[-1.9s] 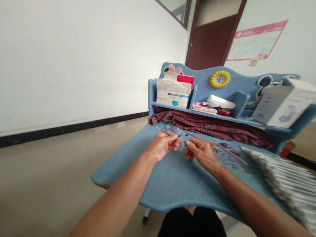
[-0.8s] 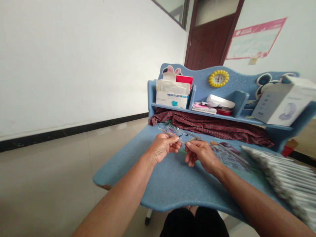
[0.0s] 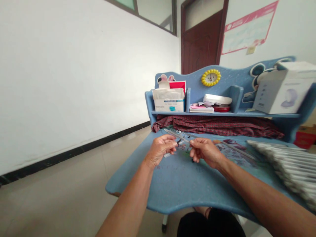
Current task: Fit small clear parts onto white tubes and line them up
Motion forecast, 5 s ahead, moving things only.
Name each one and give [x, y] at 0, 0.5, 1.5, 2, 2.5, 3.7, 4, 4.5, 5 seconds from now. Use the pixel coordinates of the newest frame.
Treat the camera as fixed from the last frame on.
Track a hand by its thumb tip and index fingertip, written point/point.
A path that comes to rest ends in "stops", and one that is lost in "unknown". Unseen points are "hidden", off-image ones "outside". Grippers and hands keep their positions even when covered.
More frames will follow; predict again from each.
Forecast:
white translucent pen tube: [178, 136] [188, 133] [186, 142] [185, 143] [183, 144] [177, 147] [182, 137] [289, 154] [311, 169]
small clear pen cap: hidden [170, 151] [168, 140] [170, 141] [172, 140] [172, 142] [177, 134] [272, 154] hidden
left hand: [177, 144]/[177, 141] [173, 155]/[174, 151] [171, 143]/[167, 140] [170, 144]/[168, 141] [169, 139]/[167, 137] [174, 139]/[171, 140] [177, 134]/[178, 138] stops
right hand: [189, 142]/[192, 148] [197, 138]/[199, 143] [198, 143]/[200, 146] [197, 144]/[200, 147] [195, 147]/[197, 149] [182, 154]/[184, 159] [185, 142]/[184, 143] [298, 158]/[290, 158] outside/[314, 171]

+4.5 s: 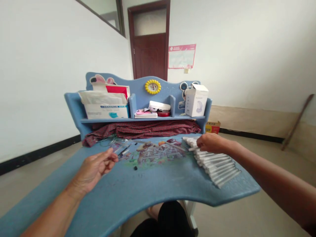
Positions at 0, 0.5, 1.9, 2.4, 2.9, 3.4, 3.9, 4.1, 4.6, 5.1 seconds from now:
white translucent pen tube: [198, 147] [208, 154] hidden hidden hidden hidden hidden hidden hidden hidden
white translucent pen tube: [177, 147] [177, 147] [129, 164] [109, 174] [99, 170] [91, 170] [91, 169] [89, 169] [83, 168] [85, 171]
left hand: [113, 150]/[116, 157] [114, 151]/[115, 157] [111, 160]/[113, 166] [112, 161]/[113, 163] [105, 156]/[106, 158] [99, 155]/[101, 158] [101, 154]/[102, 158] [98, 154]/[100, 157] [92, 153]/[94, 157] [94, 155]/[96, 158]
right hand: [202, 149]/[199, 150] [214, 153]/[210, 155] [132, 163]/[132, 163] [110, 172]/[116, 171] [134, 173]/[139, 175] [142, 152]/[142, 154] [143, 142]/[142, 144] [134, 148]/[132, 149] unknown

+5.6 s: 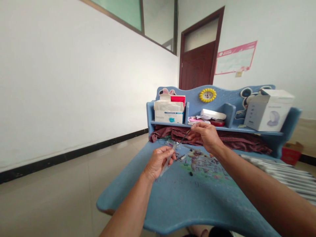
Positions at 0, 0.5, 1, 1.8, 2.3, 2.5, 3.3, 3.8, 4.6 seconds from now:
white translucent pen tube: [168, 160] [169, 160] [170, 161] [170, 161] [174, 165] [174, 167] [173, 164] stops
thin dark pen refill: [183, 138] [184, 139] [182, 143] [172, 158] [176, 163] [176, 165] [174, 162] hidden hidden
small black end plug: [191, 174] [191, 174] [191, 174] [193, 161] [194, 155] [192, 157] [204, 168] [198, 180] [195, 194]
left hand: [174, 151]/[174, 154] [176, 152]/[176, 156] [177, 153]/[177, 156] [178, 153]/[177, 156] [182, 160]/[182, 163] [183, 163]/[183, 164] [180, 159]/[181, 161] stops
right hand: [192, 129]/[193, 129] [189, 131]/[191, 131] [184, 140]/[186, 143] [193, 163]/[195, 164] [196, 159]/[195, 156] [193, 159]/[192, 157] [208, 167]/[200, 167] [202, 178]/[194, 181] [202, 193]/[192, 197]

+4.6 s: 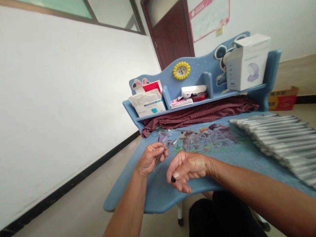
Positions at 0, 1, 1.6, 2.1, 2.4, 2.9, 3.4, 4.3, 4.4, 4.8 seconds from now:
white translucent pen tube: [157, 155] [159, 156] [160, 156] [160, 156] [159, 156] [161, 163] [162, 164] [162, 165] [162, 165] [164, 161]
small black end plug: [173, 179] [175, 183] [174, 182] [175, 168] [176, 161] [176, 151] [173, 153] [174, 153] stops
left hand: [165, 149]/[166, 149] [166, 149]/[167, 149] [167, 150]/[168, 149] [166, 150]/[167, 151] [166, 150]/[168, 151] [169, 159]/[171, 158] [170, 159]/[172, 159] [172, 158]/[173, 161] [172, 159]/[173, 161] [175, 159]/[173, 160]
right hand: [177, 177]/[169, 183] [179, 181]/[170, 188] [178, 179]/[171, 185] [194, 158]/[193, 162] [191, 157]/[191, 161] [179, 153]/[177, 150] [175, 153]/[175, 152] [174, 152]/[180, 156] [174, 152]/[180, 156] [175, 149]/[183, 157]

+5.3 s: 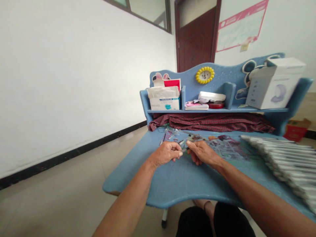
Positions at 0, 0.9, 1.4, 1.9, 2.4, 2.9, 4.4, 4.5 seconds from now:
white translucent pen tube: [173, 155] [175, 154] [176, 154] [176, 154] [176, 154] [170, 148] [155, 138] [157, 137]
left hand: [183, 155]/[181, 155] [184, 153]/[183, 155] [185, 154]/[183, 155] [184, 152]/[185, 154] [185, 152]/[184, 158] [177, 146]/[177, 152] [160, 132]/[162, 137] [163, 132]/[163, 139]
right hand: [187, 142]/[189, 155] [188, 143]/[193, 156] [189, 146]/[195, 156] [189, 142]/[195, 153] [188, 146]/[193, 155] [195, 151]/[194, 153] unknown

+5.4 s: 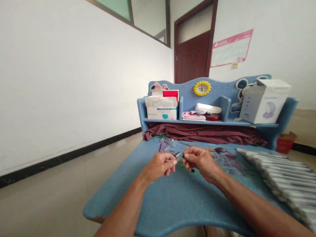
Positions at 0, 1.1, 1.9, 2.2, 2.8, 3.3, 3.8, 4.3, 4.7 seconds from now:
white translucent pen tube: [168, 165] [167, 167] [166, 170] [168, 170] [168, 168] [168, 170] [169, 169] [175, 165] [179, 155]
small clear pen tip: [183, 155] [182, 160] [181, 164] [182, 166] [181, 163] [182, 165] [182, 167] [186, 160] [191, 153]
left hand: [177, 162]/[177, 168] [177, 166]/[176, 172] [178, 167]/[176, 173] [179, 170]/[176, 173] [178, 168]/[176, 171] [179, 169]/[176, 171] [180, 170]/[177, 171] [183, 164]/[185, 164] [186, 156]/[186, 156]
right hand: [185, 155]/[184, 156] [181, 161]/[182, 163] [183, 165]/[185, 169] [181, 165]/[188, 174] [182, 162]/[189, 172] [182, 162]/[189, 171] [181, 167]/[188, 172] [186, 157]/[191, 168] [192, 149]/[193, 158]

